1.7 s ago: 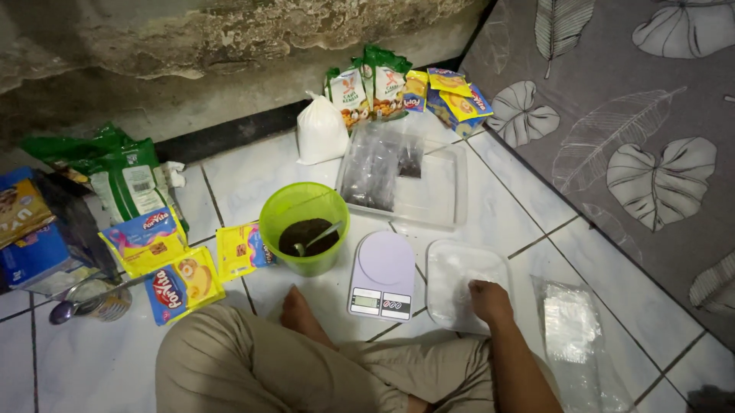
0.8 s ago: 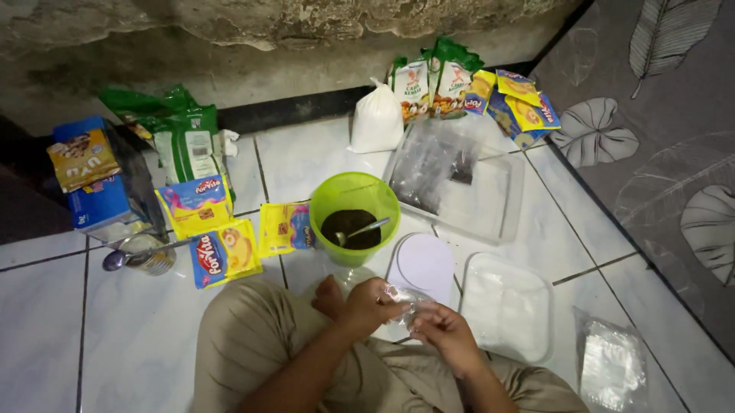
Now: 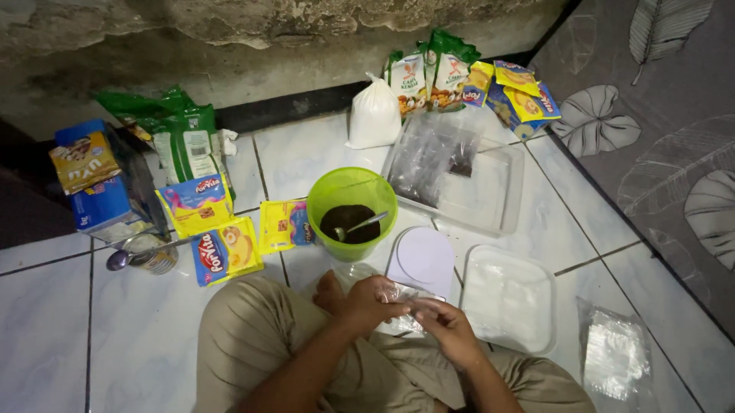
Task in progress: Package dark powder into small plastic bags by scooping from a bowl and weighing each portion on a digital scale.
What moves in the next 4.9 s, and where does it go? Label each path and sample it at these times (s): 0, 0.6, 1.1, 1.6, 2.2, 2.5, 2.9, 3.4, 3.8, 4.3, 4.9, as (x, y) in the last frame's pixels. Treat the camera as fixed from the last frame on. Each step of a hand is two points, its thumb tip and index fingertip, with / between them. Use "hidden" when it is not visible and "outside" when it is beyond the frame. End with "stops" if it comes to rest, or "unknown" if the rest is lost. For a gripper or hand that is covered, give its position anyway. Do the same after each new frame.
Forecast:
small clear plastic bag: (407, 306) (414, 308) (419, 306) (304, 197) (300, 181) (300, 184) (306, 184) (313, 196) (327, 205) (331, 202) (314, 202)
metal spoon: (359, 226) (359, 226) (359, 226) (359, 226) hidden hidden hidden (363, 212) (383, 193) (355, 194) (374, 187)
left hand: (409, 307)/(396, 291) (415, 313)/(418, 308) (415, 305)/(414, 309) (296, 188)/(289, 184) (292, 179)/(284, 175) (291, 180)/(284, 175) (297, 180)/(291, 176) (304, 192)/(298, 187) (318, 201)/(315, 197) (324, 201)/(322, 198) (305, 192)/(303, 189)
right hand: (416, 315)/(411, 302) (422, 311)/(413, 319) (433, 307)/(415, 308) (396, 222)/(390, 214) (374, 208)/(376, 216) (358, 224)/(366, 227) (351, 219)/(358, 229) (372, 211)/(372, 218) (400, 193)/(399, 201) (371, 191)/(377, 198) (391, 190)/(402, 195)

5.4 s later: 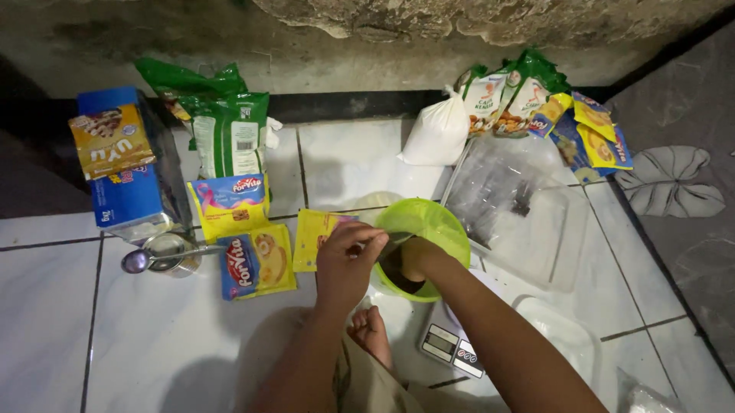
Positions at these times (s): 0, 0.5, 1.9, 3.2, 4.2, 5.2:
small clear plastic bag: (393, 243) (395, 248) (405, 253) (398, 251) (407, 260) (526, 412)
metal spoon: (430, 246) (408, 254) (413, 255) (404, 252) hidden (409, 252)
left hand: (384, 236)/(380, 230) (384, 239)/(380, 233) (395, 250)/(394, 243) (387, 241)/(383, 236) (390, 258)/(389, 254) (464, 391)/(461, 387)
right hand: (409, 268)/(415, 266) (413, 251)/(410, 258) (440, 253)/(448, 258) (404, 255)/(413, 262) (438, 264)/(430, 246) (534, 396)/(518, 398)

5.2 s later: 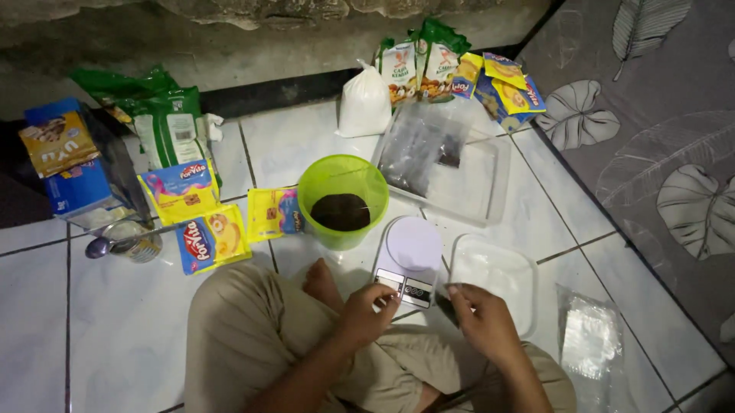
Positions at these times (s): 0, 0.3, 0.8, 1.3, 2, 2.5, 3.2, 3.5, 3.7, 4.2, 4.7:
small clear plastic bag: (449, 304) (447, 276) (418, 245) (419, 245) (422, 246) (421, 247) (431, 249) (421, 264) (398, 267) (316, 215) (311, 211)
left hand: (398, 299)/(399, 300) (405, 343)/(392, 336) (404, 331)/(395, 329) (409, 333)/(396, 327) (409, 336)/(397, 326) (406, 335)/(397, 325) (403, 331)/(401, 325) (401, 273)/(409, 282) (379, 249)/(407, 261) (287, 207)/(305, 209) (270, 203)/(301, 202)
right hand: (451, 288)/(444, 297) (454, 263)/(449, 264) (441, 244)/(438, 240) (453, 243)/(458, 235) (454, 246)/(459, 240) (450, 248)/(448, 244) (445, 250)/(441, 243) (445, 256)/(442, 252) (419, 261)/(419, 254) (360, 196)/(360, 178) (353, 216)/(350, 207)

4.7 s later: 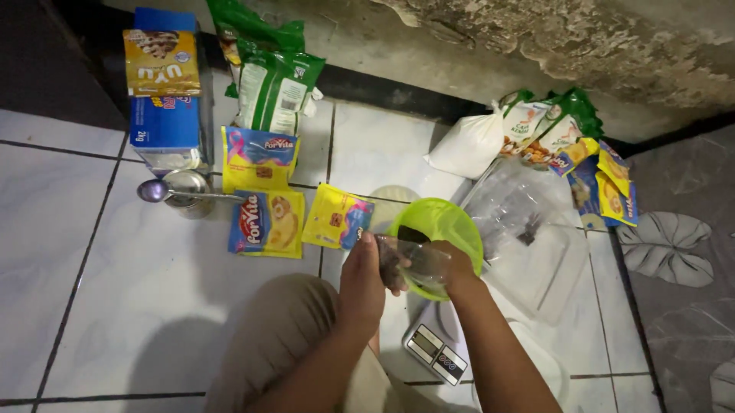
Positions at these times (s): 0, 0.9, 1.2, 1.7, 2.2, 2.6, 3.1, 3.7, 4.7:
small clear plastic bag: (404, 263) (475, 299) (468, 288) (467, 290) (464, 291) (464, 291) (462, 290) (461, 290) (485, 357)
left hand: (366, 235)/(393, 244) (454, 304)/(454, 293) (458, 310)/(460, 306) (458, 312)/(463, 308) (455, 313)/(462, 309) (457, 313)/(462, 308) (457, 314)/(465, 313) (458, 315)/(461, 309) (466, 341)/(477, 335)
right hand: (422, 266)/(420, 253) (490, 278)/(479, 266) (480, 265)/(462, 257) (473, 267)/(459, 258) (475, 266)/(460, 260) (477, 266)/(462, 261) (477, 266)/(462, 262) (477, 265)/(461, 261) (529, 365)/(515, 345)

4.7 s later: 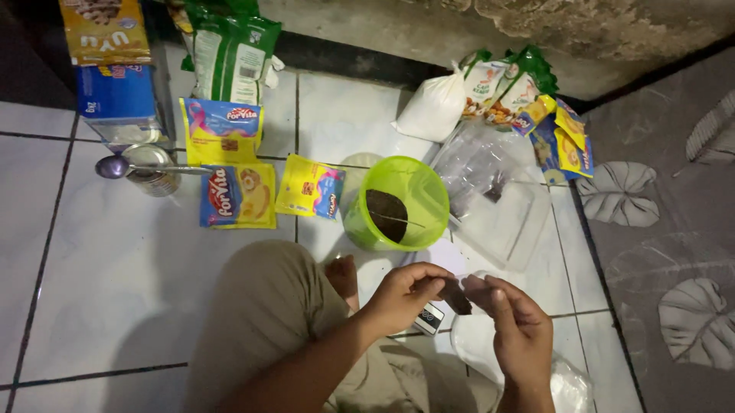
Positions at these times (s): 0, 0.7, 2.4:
small clear plastic bag: (459, 294) (449, 277) (441, 267)
left hand: (442, 283)/(451, 278) (427, 331)/(418, 326) unknown
right hand: (497, 293)/(485, 279) (477, 273)/(468, 272) (466, 277)/(465, 278)

